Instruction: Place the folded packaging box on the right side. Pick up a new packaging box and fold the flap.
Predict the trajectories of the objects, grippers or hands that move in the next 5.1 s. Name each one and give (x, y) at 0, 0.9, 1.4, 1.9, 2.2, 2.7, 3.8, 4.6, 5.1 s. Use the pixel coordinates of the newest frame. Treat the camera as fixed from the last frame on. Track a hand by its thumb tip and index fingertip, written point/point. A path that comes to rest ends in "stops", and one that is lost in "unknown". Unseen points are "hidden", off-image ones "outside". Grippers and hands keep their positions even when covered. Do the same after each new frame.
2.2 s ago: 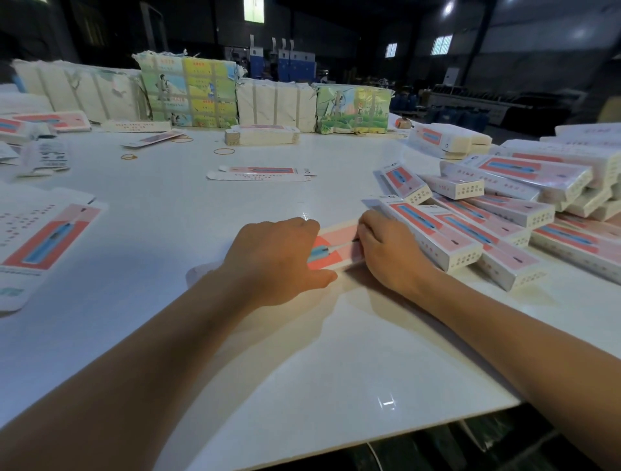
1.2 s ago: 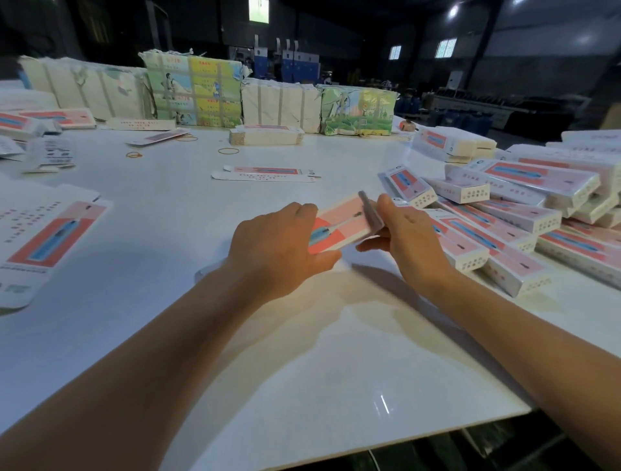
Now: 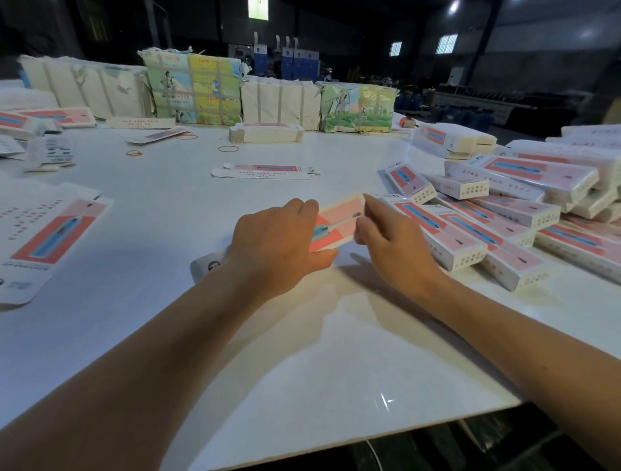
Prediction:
pink and white toothbrush box: (296, 243) (338, 177) (613, 136) (583, 140) stops
pink and white toothbrush box: (47, 238) (47, 238) (47, 238) (47, 238) (47, 238) (23, 238) (306, 235) (307, 217) (300, 225)
left hand: (339, 238)/(317, 196) (319, 226)/(306, 192) (318, 250)/(318, 251) (324, 245)/(323, 240) (318, 246)/(320, 233) (104, 226)/(43, 210) (337, 259)/(314, 216) (344, 241)/(305, 180) (331, 256)/(311, 192)
right hand: (362, 214)/(347, 221) (368, 210)/(369, 164) outside (394, 149)/(378, 146) (331, 235)/(324, 234) (334, 240)/(324, 243) (335, 237)/(316, 222) (362, 200)/(342, 196) (357, 229)/(348, 213)

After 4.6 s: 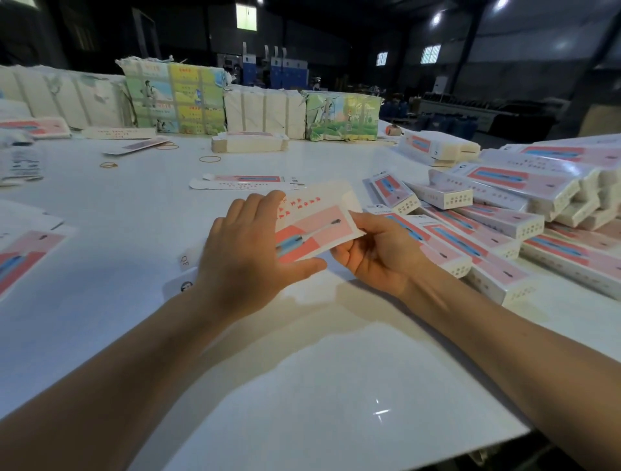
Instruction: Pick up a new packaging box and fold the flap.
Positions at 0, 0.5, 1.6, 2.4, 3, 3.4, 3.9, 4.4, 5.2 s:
pink and white toothbrush box: (272, 241) (268, 247) (255, 254) (260, 275) (264, 252) (266, 259) (252, 263) stops
left hand: (322, 260)/(281, 194) (309, 274)/(288, 207) (309, 261)/(273, 232) (323, 280)/(285, 251) (320, 252)/(281, 221) (329, 259)/(291, 221) (321, 264)/(285, 222) (321, 264)/(287, 220) (318, 246)/(281, 215)
right hand: (340, 215)/(321, 211) (337, 245)/(328, 227) (328, 230)/(321, 218) (335, 224)/(340, 248) (354, 195)/(359, 197) (338, 214)/(334, 228) (326, 211)/(310, 211) (334, 211)/(318, 206) (322, 221)/(312, 228)

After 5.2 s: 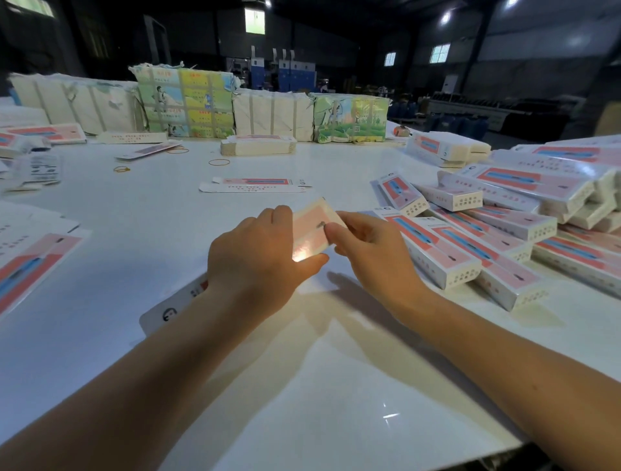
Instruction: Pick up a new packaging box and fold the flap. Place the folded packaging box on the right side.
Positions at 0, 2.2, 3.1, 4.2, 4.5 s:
pink and white toothbrush box: (260, 262) (443, 58) (611, 134) stops
pink and white toothbrush box: (23, 270) (23, 270) (23, 270) outside outside
left hand: (326, 249)/(288, 218) (323, 299)/(309, 272) (336, 276)/(334, 272) (56, 280)/outside (46, 278)/outside
right hand: (329, 224)/(320, 231) (446, 120)/(451, 95) (411, 141)/(385, 125) (323, 276)/(309, 276) (314, 266)/(302, 262)

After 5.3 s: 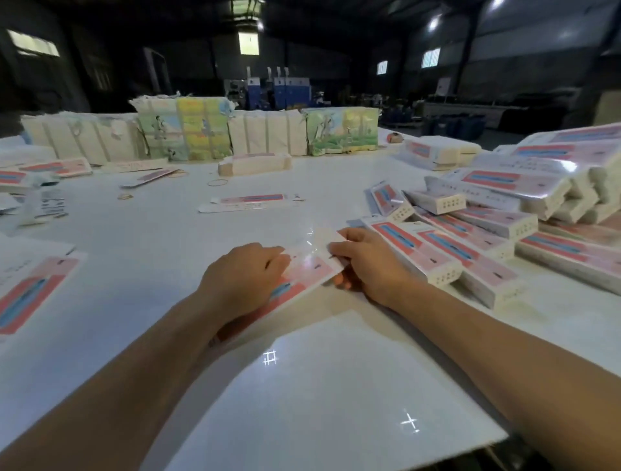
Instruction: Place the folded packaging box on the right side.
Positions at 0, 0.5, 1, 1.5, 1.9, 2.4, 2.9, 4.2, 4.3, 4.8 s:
pink and white toothbrush box: (272, 289) (262, 277) (263, 272) (252, 270) (251, 266) (249, 267) (252, 272) (251, 276) (240, 283) (236, 280)
left hand: (284, 248)/(276, 266) (317, 283)/(279, 223) (319, 266)/(272, 216) (299, 270)/(273, 246) (305, 262)/(266, 251) (308, 261)/(264, 245) (310, 279)/(273, 256) (316, 268)/(277, 249) (317, 267)/(280, 245) (319, 268)/(279, 244)
right hand: (326, 246)/(326, 249) (336, 234)/(333, 223) (317, 247)/(314, 237) (310, 265)/(313, 265) (310, 253)/(317, 251) (327, 236)/(310, 235) (325, 246)/(329, 216) (324, 239)/(327, 258) (311, 246)/(317, 260) (315, 242)/(298, 249)

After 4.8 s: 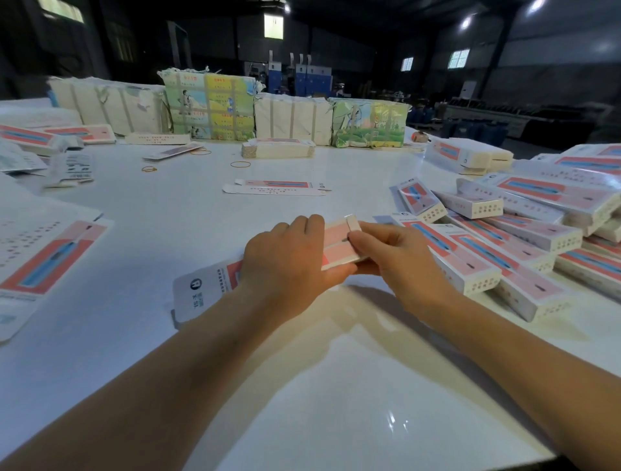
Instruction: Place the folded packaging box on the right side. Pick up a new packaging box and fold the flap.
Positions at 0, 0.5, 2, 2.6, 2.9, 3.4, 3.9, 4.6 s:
pink and white toothbrush box: (279, 262) (281, 260) (284, 269) (259, 265) (250, 267) outside (587, 155) (587, 155)
left hand: (355, 259)/(314, 230) (348, 266)/(312, 230) (370, 254)/(322, 245) (349, 256)/(310, 221) (336, 281)/(308, 240) (344, 274)/(333, 269) (353, 267)/(347, 255) (203, 233)/(191, 226)
right hand: (352, 232)/(335, 237) (362, 231)/(339, 234) (355, 232)/(359, 254) (346, 245)/(333, 242) (337, 284)/(325, 222) outside (445, 145)/(429, 132) (342, 263)/(328, 260)

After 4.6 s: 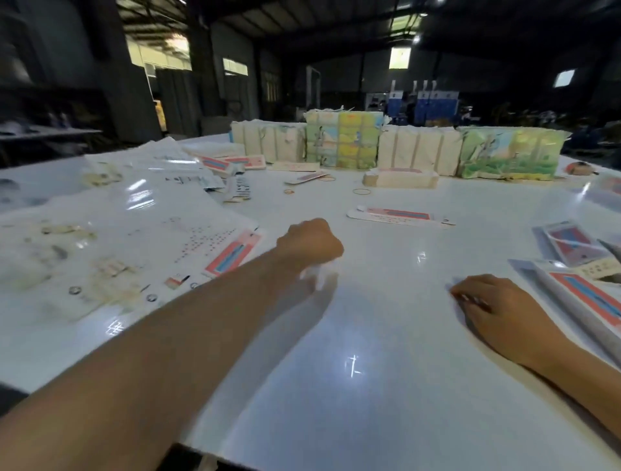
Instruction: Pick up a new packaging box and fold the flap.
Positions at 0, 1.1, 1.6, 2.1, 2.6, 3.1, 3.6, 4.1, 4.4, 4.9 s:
pink and white toothbrush box: (221, 256) (415, 302) (417, 287) (416, 287) (412, 291) (404, 270) (414, 283) (411, 295) (417, 297) (434, 282)
left hand: (333, 252)/(323, 244) (432, 269)/(428, 289) (459, 316)/(438, 257) (461, 322)/(455, 253) (460, 316)/(449, 263) (463, 282)/(416, 253) (481, 299)/(431, 266) (486, 306)/(440, 273) (493, 313)/(445, 273) (500, 291)/(450, 254)
right hand: (466, 304)/(449, 298) (473, 289)/(459, 284) (524, 252)/(508, 256) (493, 300)/(478, 266) (492, 300)/(483, 282) (534, 259)/(528, 260) (497, 269)/(511, 231) (502, 278)/(493, 283) (504, 274)/(495, 284) (508, 257)/(481, 244)

